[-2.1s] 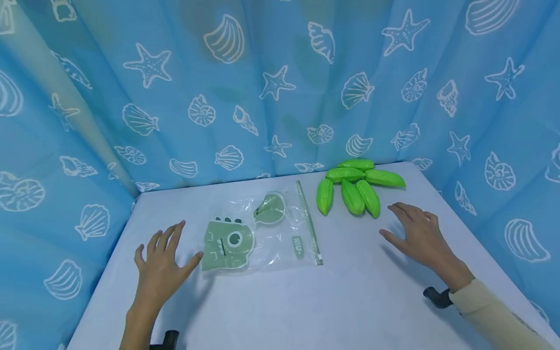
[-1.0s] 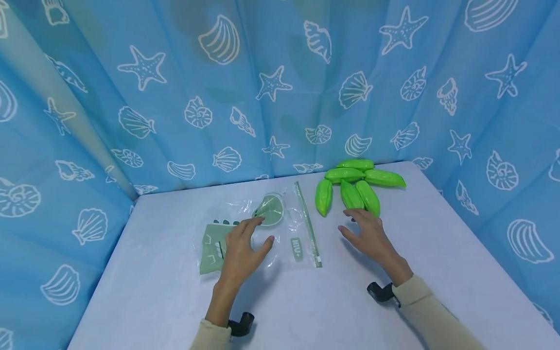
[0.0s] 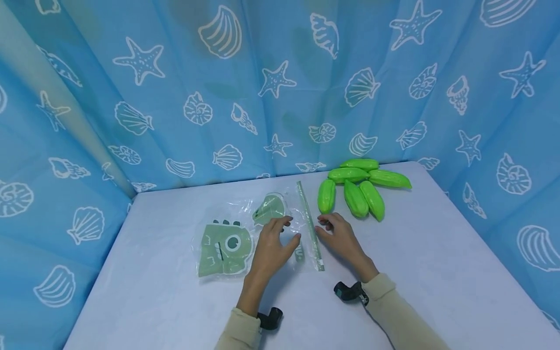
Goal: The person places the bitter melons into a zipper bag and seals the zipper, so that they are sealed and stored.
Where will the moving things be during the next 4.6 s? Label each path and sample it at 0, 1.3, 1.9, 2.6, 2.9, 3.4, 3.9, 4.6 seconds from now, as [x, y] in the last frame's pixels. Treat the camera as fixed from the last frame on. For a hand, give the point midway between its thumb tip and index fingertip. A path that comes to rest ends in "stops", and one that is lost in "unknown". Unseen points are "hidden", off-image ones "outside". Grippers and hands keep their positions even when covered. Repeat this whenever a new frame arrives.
left hand: [299, 224] [310, 226] [309, 226] [301, 223] [298, 222] [293, 219] [281, 210] [279, 207]
right hand: [320, 220] [314, 223] [314, 223] [311, 222] [310, 221] [310, 225] [309, 227] [307, 230]

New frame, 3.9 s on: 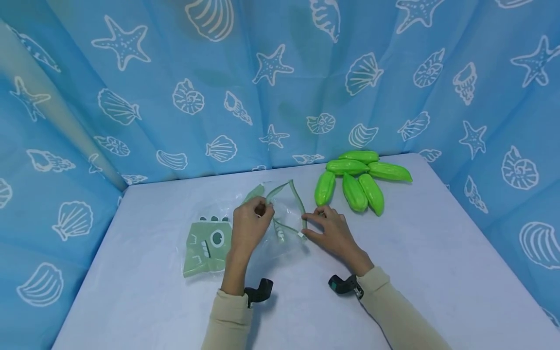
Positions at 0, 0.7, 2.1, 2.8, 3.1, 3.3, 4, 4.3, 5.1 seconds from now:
clear zipper bag with green dinosaur print: [245, 232] [243, 234] [234, 235] stops
green bitter melon: [325, 189] [325, 189] [319, 187] [324, 192] [326, 190] [322, 196] [302, 199] [298, 200] [283, 204]
right hand: [306, 222] [304, 225] [329, 192] [333, 194] [337, 195] [332, 199] [313, 198] [307, 199] [289, 202]

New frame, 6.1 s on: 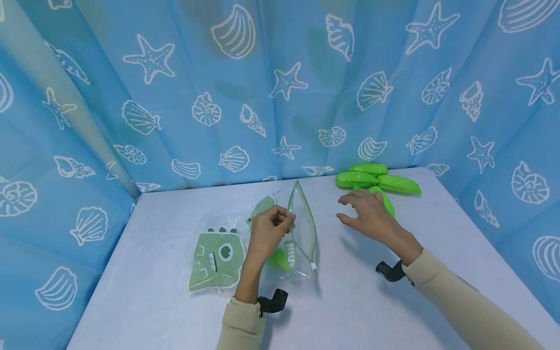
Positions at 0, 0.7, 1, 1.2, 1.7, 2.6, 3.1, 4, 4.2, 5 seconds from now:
green bitter melon: [384, 201] [382, 206] [381, 205] [382, 205] [383, 203] [387, 205] [374, 202] [335, 214] [329, 217] [311, 222]
right hand: [340, 207] [383, 201] [383, 203] [384, 204] [389, 206] [394, 208] [382, 206] [347, 213] [341, 217] [319, 221]

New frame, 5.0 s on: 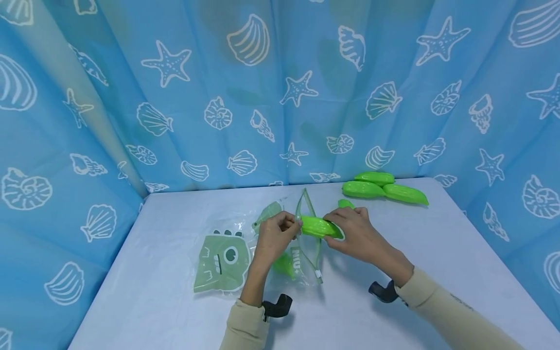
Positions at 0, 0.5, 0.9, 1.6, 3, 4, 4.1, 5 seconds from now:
green bitter melon: [318, 227] [309, 232] [303, 243] stops
green bitter melon: [347, 208] [347, 208] [347, 208] [347, 214] [350, 214] [332, 214] [330, 215] [313, 222]
right hand: [326, 226] [307, 230] [310, 227] [343, 212] [357, 214] [344, 214] [341, 215] [319, 221]

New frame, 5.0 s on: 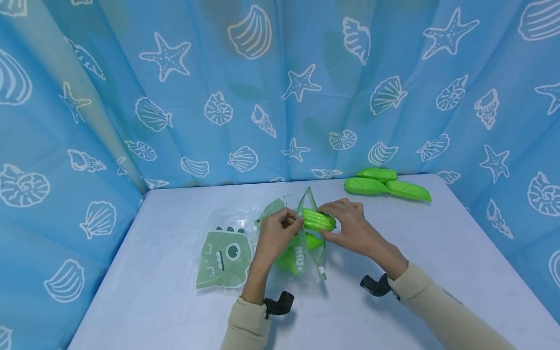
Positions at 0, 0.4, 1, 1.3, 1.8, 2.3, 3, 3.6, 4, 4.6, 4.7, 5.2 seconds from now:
green bitter melon: [409, 192] [409, 192] [409, 192] [409, 192] [409, 192] [405, 187] [408, 188] [417, 185] [399, 186] [350, 191] [345, 192] [320, 199]
right hand: [321, 219] [314, 220] [317, 218] [335, 214] [369, 205] [397, 184] [413, 188] [420, 187] [402, 190] [356, 193] [349, 194] [325, 201]

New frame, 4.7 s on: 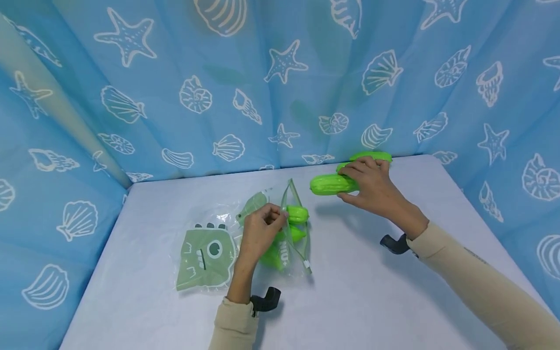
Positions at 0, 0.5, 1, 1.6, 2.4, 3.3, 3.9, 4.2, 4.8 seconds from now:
green bitter melon: [334, 185] [309, 193] [298, 195] [291, 199] [289, 202] stops
green bitter melon: [347, 168] [347, 168] [347, 168] [347, 168] [347, 168] [359, 176] [357, 175] stops
right hand: [340, 185] [315, 192] [306, 193] [295, 196] [301, 193] [369, 173] [367, 174] [367, 175] [362, 174]

